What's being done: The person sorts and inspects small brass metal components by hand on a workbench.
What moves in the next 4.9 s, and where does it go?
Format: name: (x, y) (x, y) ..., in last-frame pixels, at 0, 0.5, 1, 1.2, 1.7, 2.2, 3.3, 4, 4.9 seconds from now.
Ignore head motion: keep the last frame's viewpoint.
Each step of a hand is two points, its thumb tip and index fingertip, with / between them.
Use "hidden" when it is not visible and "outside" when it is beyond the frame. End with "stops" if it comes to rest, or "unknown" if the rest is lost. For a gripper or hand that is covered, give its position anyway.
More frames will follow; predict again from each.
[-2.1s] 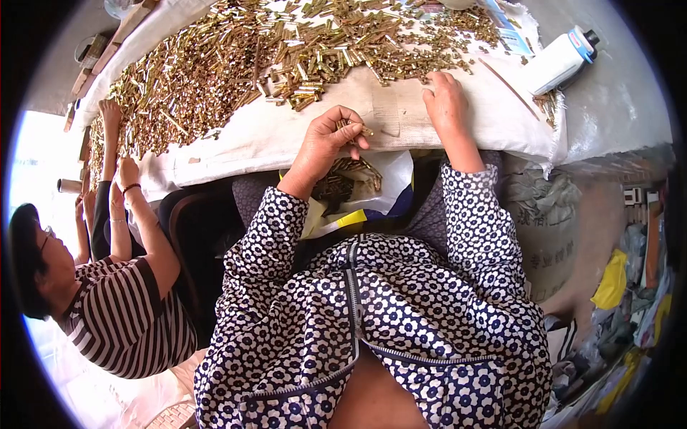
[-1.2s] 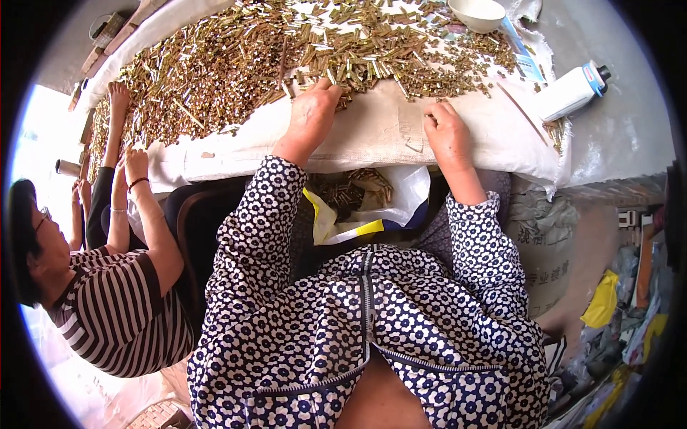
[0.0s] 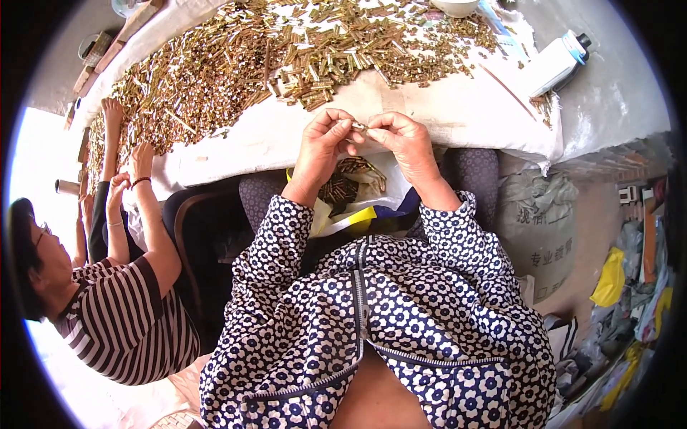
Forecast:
brass sleeve bolt: hidden hidden hidden hidden hidden (341, 112) (354, 121) hidden hidden
left hand: (346, 121)/(350, 120) (348, 117)/(351, 117) (376, 126)/(378, 124) (371, 137)/(379, 126) (312, 109)/(314, 103) (341, 109)/(341, 105) (344, 114)/(347, 114) (366, 125)/(362, 129) (314, 91)/(317, 88)
right hand: (372, 132)/(370, 125) (376, 126)/(374, 121) (388, 133)/(383, 125) (412, 106)/(411, 96) (424, 90)/(422, 90) (404, 107)/(405, 104) (371, 125)/(369, 120) (378, 133)/(374, 128) (393, 93)/(390, 90)

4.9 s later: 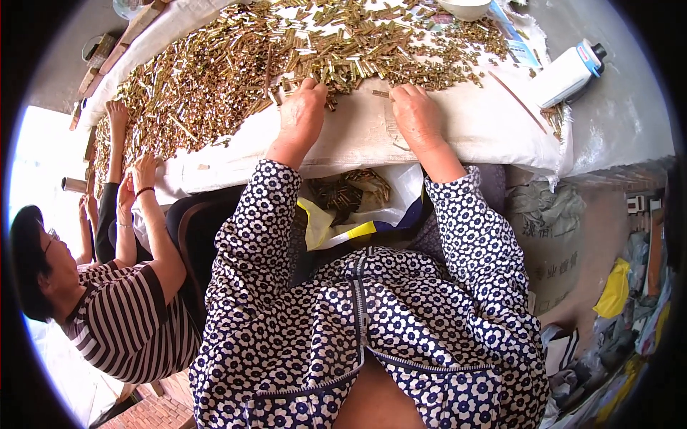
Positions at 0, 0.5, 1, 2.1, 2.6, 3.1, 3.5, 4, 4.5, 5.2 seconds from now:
brass sleeve bolt: (380, 93) (380, 93) (380, 93) (380, 93) (380, 93) (380, 93) (383, 97) (358, 129) (356, 132) hidden
left hand: (318, 99)/(321, 96) (322, 118)/(324, 112) (356, 146)/(357, 140) (354, 134)/(354, 132) (375, 140)/(379, 140) (373, 111)/(373, 105) (370, 101)/(374, 97) (355, 134)/(353, 132) (351, 128)/(353, 131) (354, 137)/(357, 130)
right hand: (398, 101)/(396, 98) (380, 129)/(377, 125) (369, 138)/(367, 134) (375, 138)/(370, 135) (408, 117)/(405, 107) (411, 97)/(409, 92) (408, 105)/(405, 98) (375, 132)/(371, 125) (372, 135)/(370, 132) (399, 99)/(397, 91)

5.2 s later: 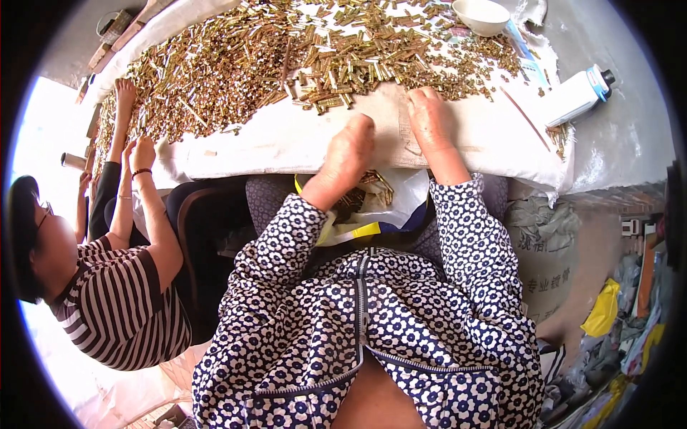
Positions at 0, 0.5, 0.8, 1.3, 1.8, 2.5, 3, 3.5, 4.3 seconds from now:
brass sleeve bolt: hidden hidden (354, 118) (364, 133) (364, 133) hidden hidden hidden hidden
brass sleeve bolt: hidden hidden hidden hidden hidden hidden hidden (355, 99) (364, 130)
left hand: (366, 138)/(369, 131) (346, 106)/(350, 101) (354, 116)/(356, 113) (355, 127)/(358, 128) (357, 130)/(359, 127) (382, 142)/(385, 139) (371, 149)/(372, 144) (350, 105)/(349, 100) (363, 128)/(363, 124)
right hand: (411, 104)/(411, 97) (419, 109)/(417, 105) (388, 134)/(386, 127) (382, 138)/(380, 134) (380, 141)/(378, 134) (398, 141)/(393, 135) (410, 101)/(409, 91) (410, 114)/(406, 110) (382, 142)/(382, 135)

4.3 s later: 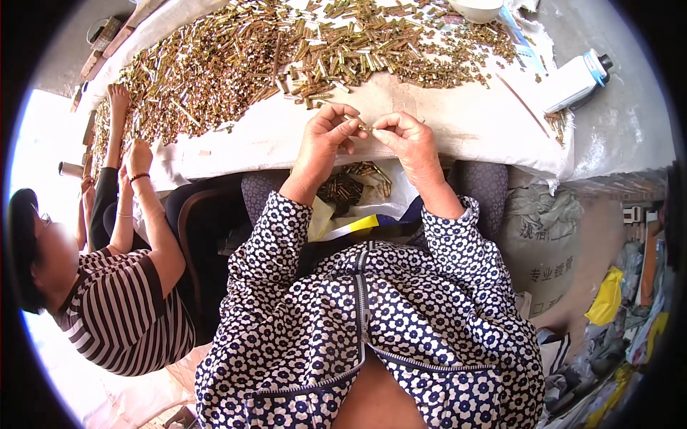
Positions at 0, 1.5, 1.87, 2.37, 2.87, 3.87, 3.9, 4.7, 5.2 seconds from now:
brass sleeve bolt: hidden hidden hidden (351, 117) (363, 129) hidden hidden hidden hidden
brass sleeve bolt: hidden hidden hidden hidden hidden hidden hidden (347, 93) (363, 122)
left hand: (356, 120)/(356, 116) (324, 107)/(330, 104) (333, 109)/(335, 105) (350, 125)/(353, 116) (358, 130)/(359, 127) (379, 135)/(384, 133) (378, 135)/(384, 133) (351, 97)/(353, 90) (352, 114)/(356, 116)
right hand: (376, 134)/(376, 127) (441, 93)/(439, 83) (447, 92)/(446, 86) (388, 124)/(386, 118) (378, 132)/(377, 128) (426, 108)/(424, 99) (432, 102)/(430, 92) (419, 107)/(419, 106) (378, 129)/(379, 124)

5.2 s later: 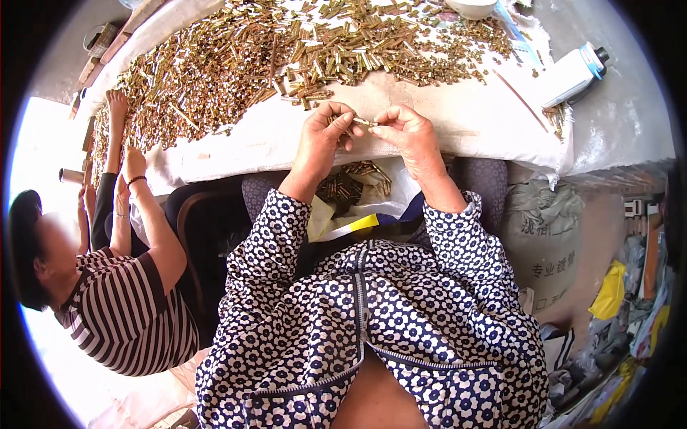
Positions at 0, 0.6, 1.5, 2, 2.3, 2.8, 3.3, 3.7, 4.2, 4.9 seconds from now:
brass sleeve bolt: hidden hidden hidden (328, 96) (347, 114) (359, 125) (361, 124) hidden hidden hidden
left hand: (348, 114)/(352, 116) (356, 115)/(356, 116) (355, 139)/(355, 128) (316, 103)/(319, 98) (336, 120)/(338, 115) (354, 131)/(353, 127) (356, 128)/(357, 125) (368, 134)/(369, 128) (374, 135)/(381, 126) (348, 124)/(349, 124)
right hand: (375, 129)/(376, 123) (377, 129)/(377, 123) (438, 86)/(435, 82) (432, 93)/(432, 89) (405, 108)/(403, 103) (376, 127)/(375, 123) (376, 127)/(375, 123) (381, 133)/(382, 129) (429, 91)/(427, 79) (427, 86)/(426, 80)

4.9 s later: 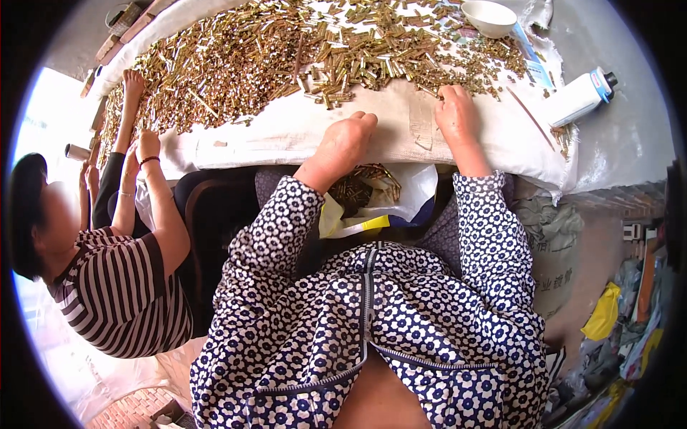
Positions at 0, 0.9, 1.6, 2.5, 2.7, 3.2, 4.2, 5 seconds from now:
left hand: (365, 130)/(367, 130) (363, 124)/(367, 127) (367, 133)/(369, 136) (387, 142)/(386, 138) (385, 138)/(384, 136) (366, 126)/(374, 134) (352, 111)/(349, 88) (383, 102)/(384, 95)
right hand: (443, 101)/(443, 94) (385, 139)/(384, 134) (387, 144)/(385, 143) (405, 144)/(404, 139) (428, 133)/(426, 128) (435, 108)/(434, 100) (434, 118)/(430, 110) (429, 119)/(429, 114)

